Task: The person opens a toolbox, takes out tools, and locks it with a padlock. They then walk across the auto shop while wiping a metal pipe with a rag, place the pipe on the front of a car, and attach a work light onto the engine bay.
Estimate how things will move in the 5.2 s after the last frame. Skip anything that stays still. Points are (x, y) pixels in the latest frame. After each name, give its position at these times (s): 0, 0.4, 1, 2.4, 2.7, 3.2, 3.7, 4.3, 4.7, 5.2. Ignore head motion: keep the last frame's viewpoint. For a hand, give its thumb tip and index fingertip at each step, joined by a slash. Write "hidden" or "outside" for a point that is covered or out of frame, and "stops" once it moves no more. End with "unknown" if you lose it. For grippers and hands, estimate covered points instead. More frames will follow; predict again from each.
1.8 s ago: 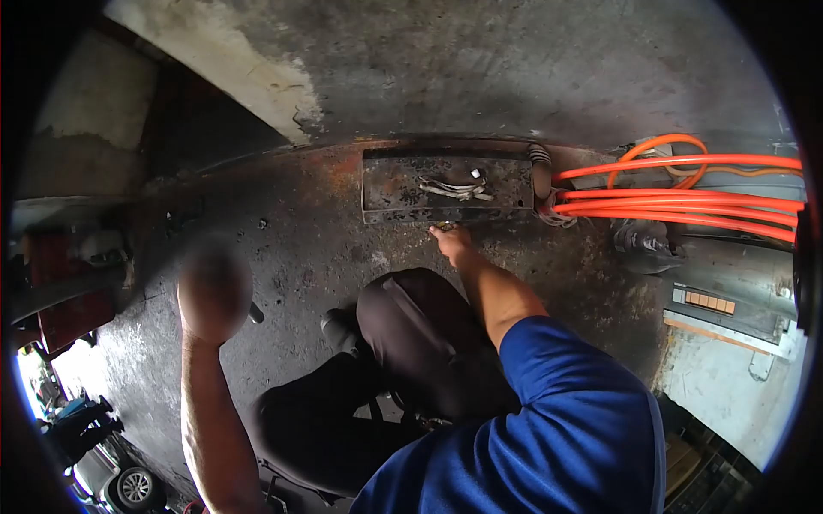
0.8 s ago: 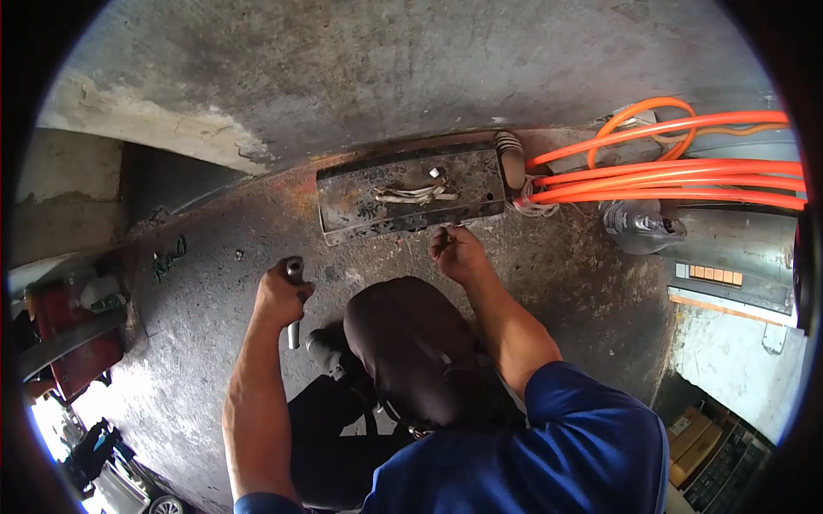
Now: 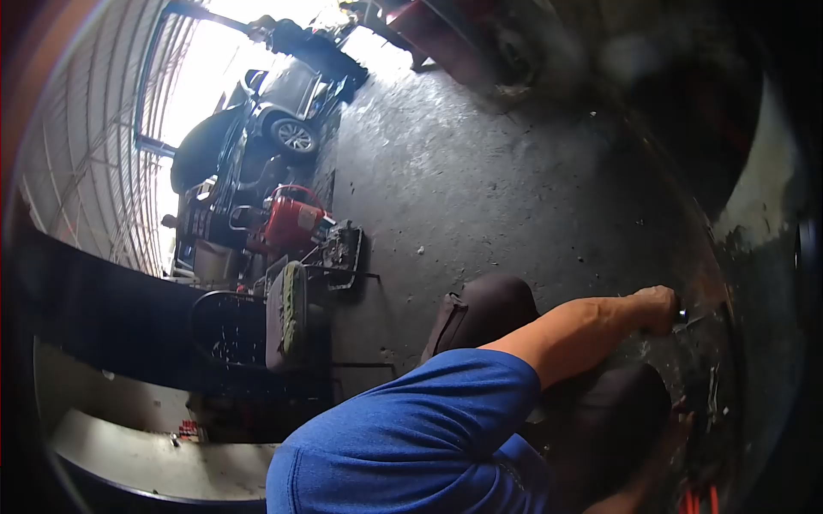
L-shaped metal socket wrench: (680, 314) (674, 310) (708, 300) (747, 307) (711, 307) (691, 225) (624, 212) stops
brass padlock: hidden hidden (727, 426) (674, 420) (674, 436) (644, 436) stops
metal toolbox with hinged lid: (705, 392) (705, 392) (724, 381) (715, 394) (708, 389) stops
left hand: (660, 326)/(665, 319) (654, 318)/(663, 312) (703, 313)/(720, 283) (745, 325)/(752, 298) (749, 320)/(748, 293) (722, 221)/(721, 195) (649, 203)/(653, 183) (643, 195)/(646, 179) (638, 196)/(645, 180) (646, 200)/(649, 184)
right hand: (687, 408)/(687, 399) (709, 414)/(709, 405) (727, 407)/(729, 400) (669, 422)/(674, 420) (663, 436)/(667, 433) (642, 442)/(649, 441) (684, 443)/(696, 439) (690, 463)/(692, 456) (701, 448)/(708, 445) (718, 438)/(720, 438)

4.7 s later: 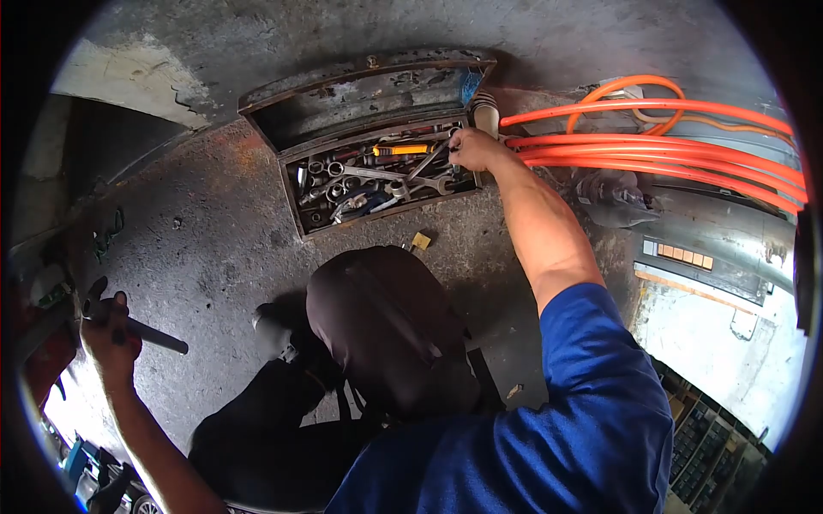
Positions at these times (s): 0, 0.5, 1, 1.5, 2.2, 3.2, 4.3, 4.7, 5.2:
L-shaped metal socket wrench: (136, 329) (137, 322) (136, 318) (133, 319) (138, 316) (138, 321) (138, 318) stops
yellow utility knife: (403, 150) (403, 150) (403, 150) (389, 184) (368, 177) hidden (383, 200) stops
long screwdriver with dark red handle: hidden hidden hidden hidden hidden hidden (373, 163) (386, 176) (417, 170)
right hand: (452, 156)/(454, 144) (447, 132)/(449, 128) (463, 173)/(466, 158) (392, 185)/(392, 166) (365, 197)/(373, 142) (358, 203)/(369, 152) (403, 169)/(409, 155) (425, 190)/(424, 177) (461, 178)/(458, 164)

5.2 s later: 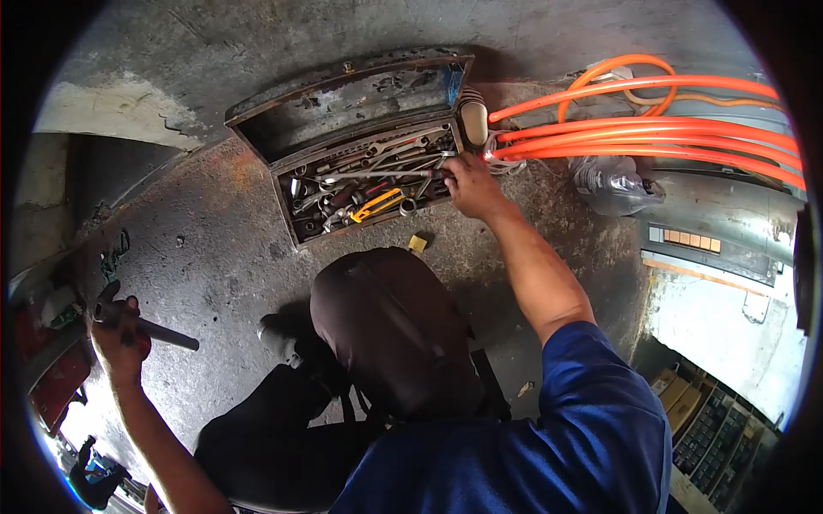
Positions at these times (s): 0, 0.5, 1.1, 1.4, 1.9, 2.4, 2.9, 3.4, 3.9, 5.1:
L-shaped metal socket wrench: (147, 329) (146, 337) (146, 336) (142, 348) (164, 409) (158, 400) (158, 387) (154, 388) (153, 392) (160, 394)
yellow utility knife: (377, 206) (377, 206) (377, 206) (377, 206) (377, 206) (377, 206) (362, 206) (369, 188) (369, 174) (377, 139)
long screwdriver with dark red handle: (405, 173) (410, 131) hidden hidden hidden hidden hidden hidden hidden hidden
large combination wrench: hidden hidden hidden hidden (389, 137) (377, 125) (386, 132) (386, 132) (386, 132) hidden
ring-end steel wrench: hidden hidden hidden hidden (366, 151) (359, 180) (357, 174) (355, 167) (354, 161) (360, 110)
left hand: (129, 298)/(116, 281) (128, 308)/(116, 290) (129, 310)/(114, 292) (128, 324)/(115, 309) (140, 400)/(122, 379) (132, 391)/(119, 370) (134, 376)/(118, 352) (130, 377)/(117, 355) (136, 381)/(117, 360) (137, 381)/(123, 362)
right hand: (451, 177)/(446, 164) (453, 125)/(450, 116) (375, 203)/(360, 161) (369, 205)/(361, 165) (364, 144)/(363, 125) (357, 127)/(354, 98) (362, 213)/(357, 169) (381, 185)/(368, 173) (375, 179)/(374, 159) (374, 125)/(369, 86)

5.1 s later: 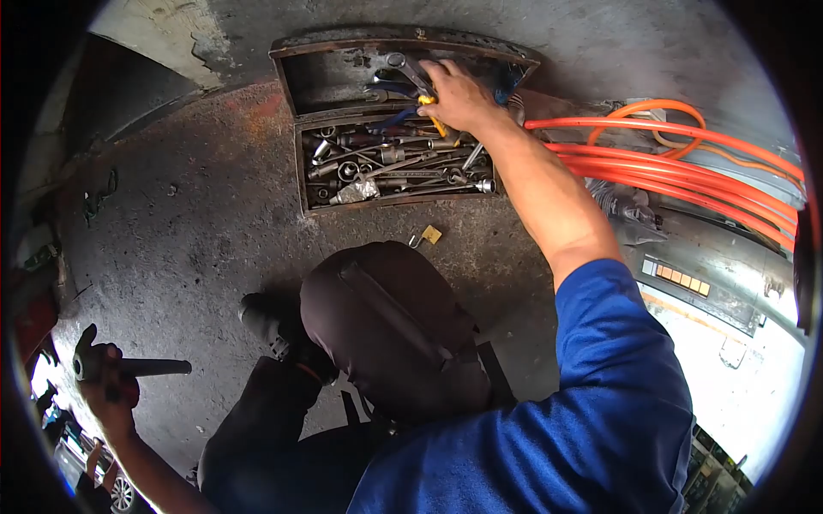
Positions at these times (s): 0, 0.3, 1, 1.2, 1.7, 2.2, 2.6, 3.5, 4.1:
L-shaped metal socket wrench: (132, 368) (132, 359) (131, 359) (132, 362) (133, 357) (135, 356) stops
yellow utility knife: (435, 117) (431, 140) stops
ring-end steel wrench: (422, 82) (427, 110) (427, 123) stops
chrome ratchet with extension bar: (489, 137) (489, 137) (489, 137) (489, 137) (489, 137) (489, 137) (489, 137) (424, 156) (426, 163)
ratchet with black and orange grip: (392, 89) (425, 91) stops
left hand: (107, 351)/(93, 325) (107, 340)/(92, 313) (112, 339)/(94, 314) (110, 340)/(95, 318) (112, 342)/(97, 314) (112, 339)/(100, 316) (113, 343)/(103, 317) (110, 336)/(98, 314) (113, 333)/(100, 309)
right hand: (424, 103)/(428, 62) (451, 131)/(454, 126) (427, 192)/(429, 182) (425, 212)/(436, 195) (442, 221)/(433, 178) (505, 177)/(506, 170) (474, 194)/(482, 187) (457, 129)/(464, 137) (465, 143)/(475, 144)

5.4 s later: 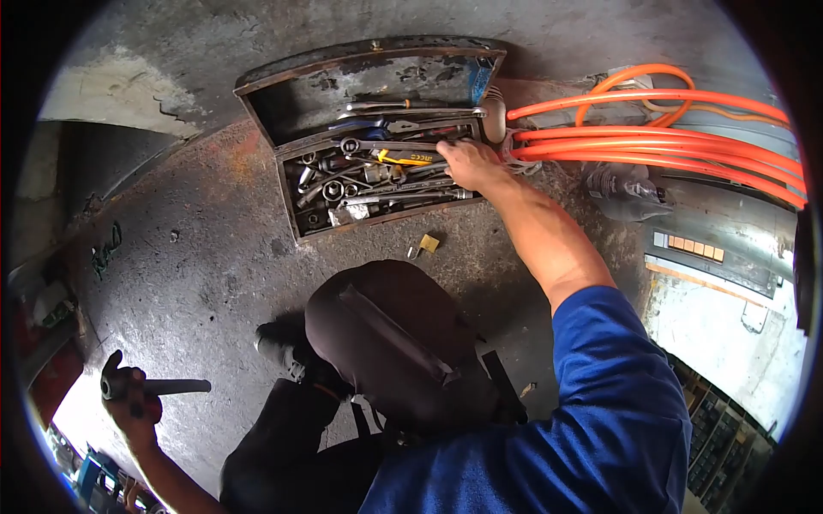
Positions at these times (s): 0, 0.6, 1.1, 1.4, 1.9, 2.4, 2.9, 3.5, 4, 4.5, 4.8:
L-shaped metal socket wrench: (154, 387) (153, 381) (152, 390) (149, 388) (148, 388) (148, 387) (149, 391) (158, 410) (158, 401) (151, 382) (152, 380)
yellow utility knife: (406, 157) (406, 157) (382, 159) (382, 157) (392, 172) (384, 197) (419, 192) stops
ring-end steel wrench: (396, 146) (396, 146) (378, 148) (375, 147) hidden hidden hidden hidden hidden hidden hidden
blue-handled pliers: (378, 127) (378, 127) (378, 127) (378, 127) (378, 127) (351, 180) (342, 196) stops
left hand: (135, 374)/(117, 350) (136, 369)/(118, 343) (136, 380)/(116, 354) (133, 377)/(116, 353) (131, 374)/(113, 351) (131, 373)/(115, 351) (130, 377)/(111, 355) (139, 398)/(118, 380) (136, 389)/(118, 367) (130, 373)/(111, 346) (132, 366)/(112, 338)
right hand: (454, 157)/(445, 148) (388, 207)/(386, 190) (394, 150)/(395, 123) (392, 157)/(391, 134) (387, 204)/(390, 193) (367, 210)/(364, 167) (396, 128)/(392, 100) (408, 112)/(396, 96) (385, 184)/(384, 146) (387, 196)/(388, 160) (393, 194)/(387, 167)

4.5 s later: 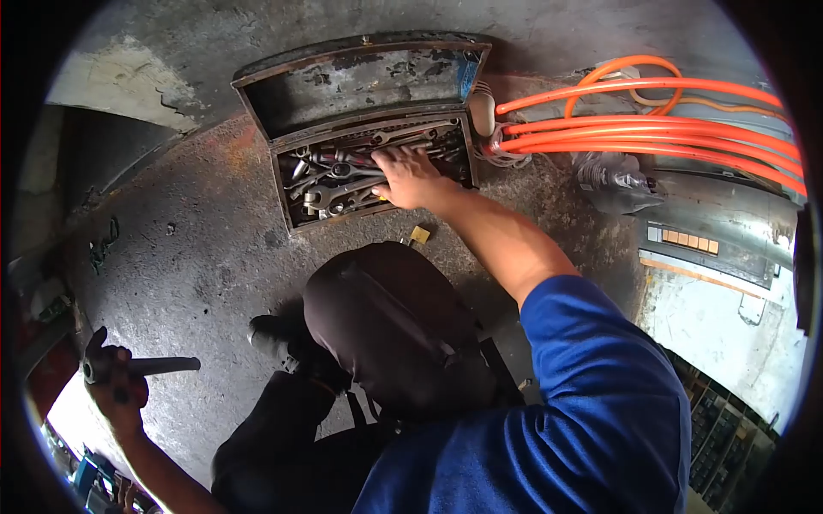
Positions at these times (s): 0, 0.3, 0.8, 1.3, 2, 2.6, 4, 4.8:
L-shaped metal socket wrench: (141, 366) (143, 363) (146, 366) (144, 365) (145, 360) (146, 349) stops
brass padlock: (419, 235) (419, 235) (419, 235) (419, 235) (419, 235) hidden (442, 38) (449, 48)
left hand: (121, 355)/(104, 329) (124, 348)/(106, 320) (129, 349)/(112, 326) (126, 347)/(111, 326) (128, 344)/(109, 318) (132, 335)/(120, 307) (124, 331)/(108, 307) (126, 327)/(110, 303)
right hand: (378, 186)/(379, 152) (383, 185)/(377, 158) (382, 192)/(374, 142) (380, 201)/(375, 157) (390, 151)/(375, 119) (343, 202)/(335, 175) (432, 46)/(436, 42) (437, 53)/(441, 37)

